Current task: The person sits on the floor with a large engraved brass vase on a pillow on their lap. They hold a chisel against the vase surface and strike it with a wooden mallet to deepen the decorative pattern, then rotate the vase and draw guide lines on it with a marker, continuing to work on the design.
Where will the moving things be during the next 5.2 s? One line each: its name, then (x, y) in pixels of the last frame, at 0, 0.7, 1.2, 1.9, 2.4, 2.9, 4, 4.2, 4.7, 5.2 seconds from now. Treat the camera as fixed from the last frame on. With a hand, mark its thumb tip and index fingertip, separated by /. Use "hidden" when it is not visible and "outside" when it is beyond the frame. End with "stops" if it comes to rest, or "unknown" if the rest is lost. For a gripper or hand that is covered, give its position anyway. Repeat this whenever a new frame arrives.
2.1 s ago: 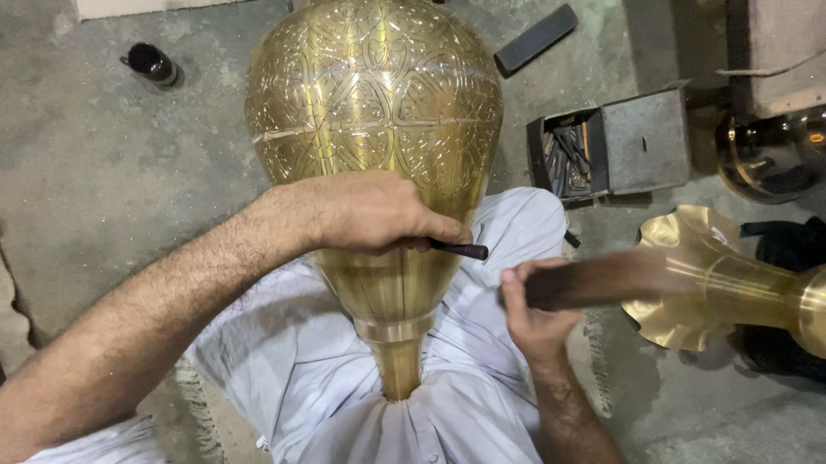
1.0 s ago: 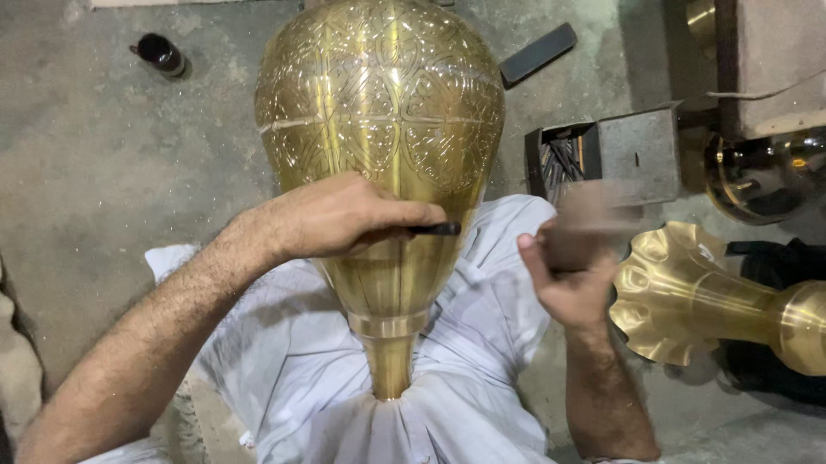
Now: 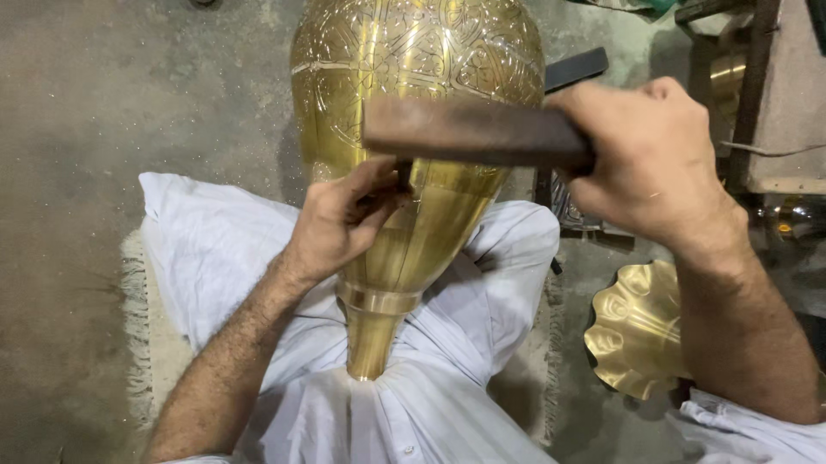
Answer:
dark metal chisel: (401, 180) (394, 187) (373, 223) (421, 188) (434, 210) (446, 242) (458, 232) (459, 228) (449, 201) (420, 173)
wooden mallet stick: (497, 134) (458, 135) (436, 163) (494, 140) (532, 202) (512, 275) (532, 267) (519, 258) (569, 222) (559, 161)
left hand: (396, 200)/(398, 157) (389, 216)/(393, 174) (395, 221)/(386, 193) (415, 209)/(431, 173) (396, 225)/(439, 200) (418, 231)/(460, 233) (431, 212)/(479, 224) (433, 211)/(470, 221) (412, 221)/(463, 188) (399, 197)/(420, 157)
right hand: (569, 157)/(555, 122) (535, 118)/(521, 102) (511, 134)/(482, 116) (545, 168)/(546, 142) (554, 236)/(565, 200) (509, 275)/(521, 259) (499, 266)/(529, 259) (506, 270)/(532, 252) (537, 242)/(569, 229) (574, 209)/(591, 170)

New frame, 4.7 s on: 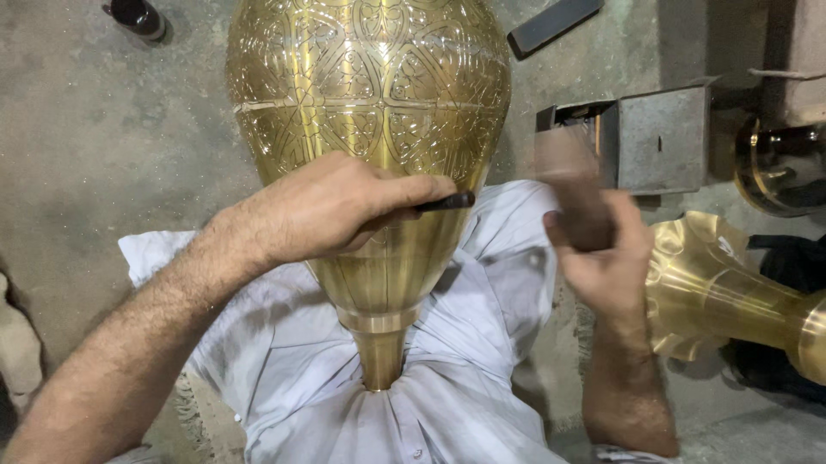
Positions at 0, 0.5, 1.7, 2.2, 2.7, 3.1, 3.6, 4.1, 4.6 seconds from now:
dark metal chisel: (436, 204) (399, 182) (361, 226) (379, 189) (372, 218) (398, 186) (416, 201) (455, 212) hidden
wooden mallet stick: (577, 196) (550, 138) (390, 156) (403, 108) (437, 144) (464, 77) (517, 170) (529, 215) (473, 168)
left hand: (401, 231)/(448, 187) (382, 210)/(394, 166) (383, 223)/(366, 186) (390, 212)/(372, 174) (387, 220)/(385, 189) (392, 216)/(394, 169) (415, 210)/(445, 167) (417, 219)/(469, 201) (376, 246)/(359, 224)
right hand: (544, 222)/(578, 204) (575, 187)/(587, 143) (428, 118)/(422, 95) (517, 134)/(496, 76) (503, 95)/(492, 87) (500, 140)/(500, 78) (557, 184)/(558, 162) (510, 239)/(529, 226) (538, 200)/(528, 136)

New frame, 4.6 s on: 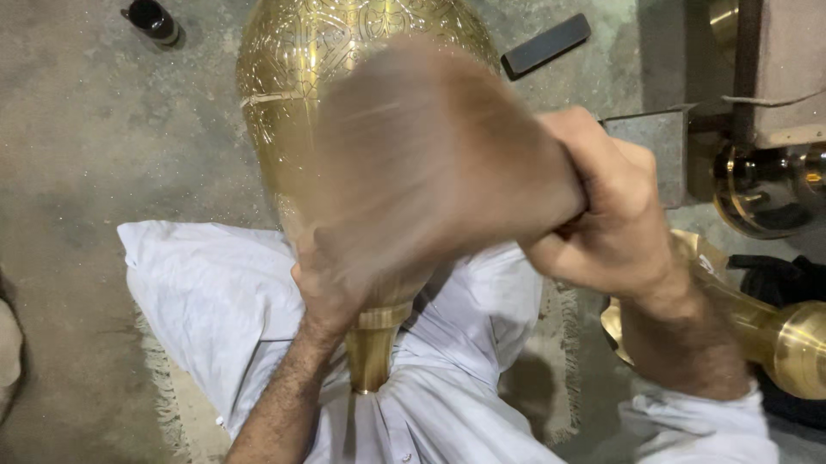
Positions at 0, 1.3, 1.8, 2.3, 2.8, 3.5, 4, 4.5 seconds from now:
dark metal chisel: hidden (401, 208) (436, 215) (437, 216) (430, 223) (435, 240) (414, 213) (390, 210)
wooden mallet stick: (465, 168) (474, 179) (531, 239) (518, 222) (538, 232) (568, 269) (520, 242) (570, 110)
left hand: (370, 249)/(354, 225) (398, 225)/(413, 201) (404, 227)/(449, 204) (403, 228)/(452, 204) (401, 231)/(444, 212) (391, 235)/(444, 228) (400, 227)/(434, 195) (384, 235)/(382, 197)
right hand: (525, 201)/(515, 138) (526, 200)/(521, 155) (514, 246)/(534, 233) (509, 238)/(534, 214) (512, 254)/(534, 233) (500, 257)/(515, 253) (482, 260)/(498, 250) (509, 179)/(529, 147)

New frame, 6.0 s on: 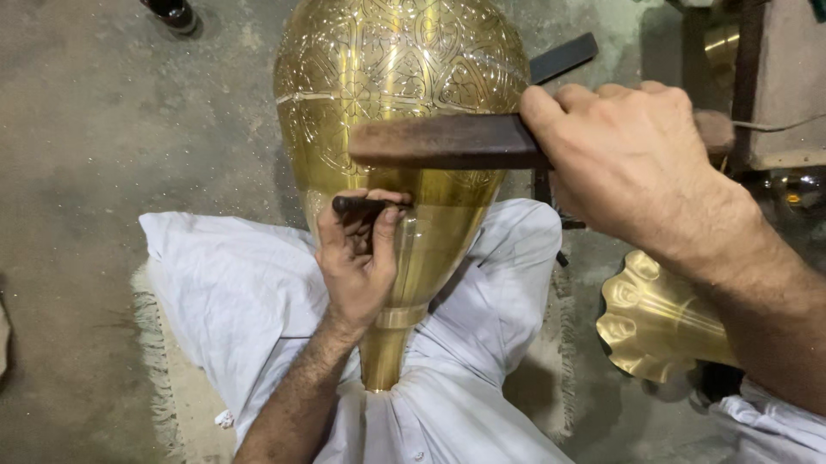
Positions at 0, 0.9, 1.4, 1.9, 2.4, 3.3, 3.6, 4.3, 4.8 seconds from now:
dark metal chisel: (365, 205) (370, 233) (413, 187) (453, 208) (463, 242) (440, 220) (441, 210) (439, 215) (410, 197)
wooden mallet stick: (503, 140) (460, 150) (562, 108) (498, 231) (527, 271) (528, 234) (627, 217) (643, 217) (520, 171)
left hand: (390, 212)/(364, 192) (387, 231)/(380, 201) (403, 218)/(412, 170) (428, 226)/(470, 195) (416, 237)/(483, 234) (412, 233)/(458, 208) (416, 225)/(458, 193) (406, 233)/(457, 201) (398, 221)/(414, 185)
right hand: (565, 147)/(550, 113) (521, 114)/(509, 85) (559, 167)/(595, 126) (469, 270)/(485, 250) (505, 269)/(535, 257) (532, 249)/(547, 231) (547, 219)/(570, 206) (544, 219)/(573, 200) (547, 197)/(545, 154)

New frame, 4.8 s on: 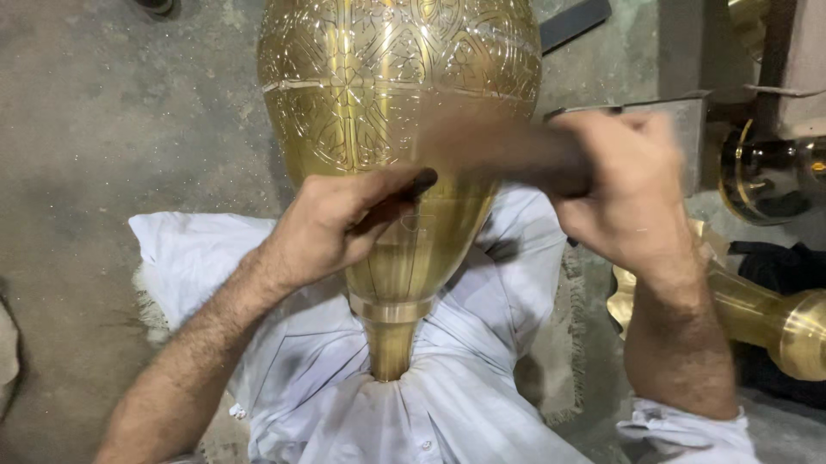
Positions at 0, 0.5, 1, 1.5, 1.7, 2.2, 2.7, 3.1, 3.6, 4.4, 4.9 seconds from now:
dark metal chisel: (413, 186) (360, 229) (350, 228) (339, 245) (361, 218) (468, 227) (470, 240) (461, 214) (435, 192) (375, 205) (352, 236)
wooden mallet stick: (529, 152) (431, 154) (301, 199) (357, 184) (422, 153) (494, 237) (584, 291) (628, 248) (528, 188) (503, 136) (397, 178)
left hand: (401, 211)/(416, 172) (375, 223)/(371, 204) (365, 227)/(352, 207) (365, 234)/(346, 216) (381, 214)/(373, 187) (435, 233)/(490, 225) (432, 228)/(488, 237) (407, 216)/(482, 202) (409, 214)/(444, 175) (387, 218)/(370, 189) (372, 217)/(365, 198)
right hand: (559, 179)/(556, 134) (459, 127)/(463, 112) (333, 137)/(340, 94) (389, 169)/(424, 148) (529, 152)/(517, 114) (468, 269)/(483, 255) (514, 259)/(539, 256) (530, 240)/(557, 227) (534, 219)/(548, 182) (570, 140)/(553, 109) (499, 150)/(490, 125)

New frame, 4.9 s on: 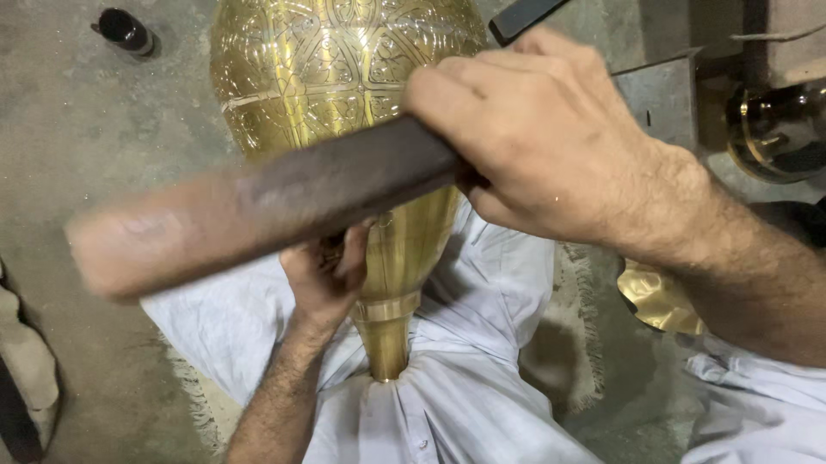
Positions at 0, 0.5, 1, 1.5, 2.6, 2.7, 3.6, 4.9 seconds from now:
dark metal chisel: (338, 240) (378, 193) (415, 205) (440, 234) (402, 194) (402, 192) (363, 255) (364, 248)
wooden mallet stick: (348, 178) (454, 149) (509, 196) (592, 272) (575, 150) (522, 143) (370, 180) (375, 161)
left hand: (356, 220)/(346, 202) (371, 213)/(374, 184) (390, 224)/(431, 184) (405, 228)/(448, 222) (391, 220)/(409, 176) (389, 217)/(405, 176) (379, 228)/(370, 215) (378, 222)/(347, 212)
right hand: (448, 137)/(429, 114) (520, 153)/(511, 121) (535, 217)/(540, 188) (519, 239)/(547, 232) (527, 176)/(554, 155) (552, 170)/(558, 138) (397, 159)/(400, 123) (376, 151)/(387, 98)

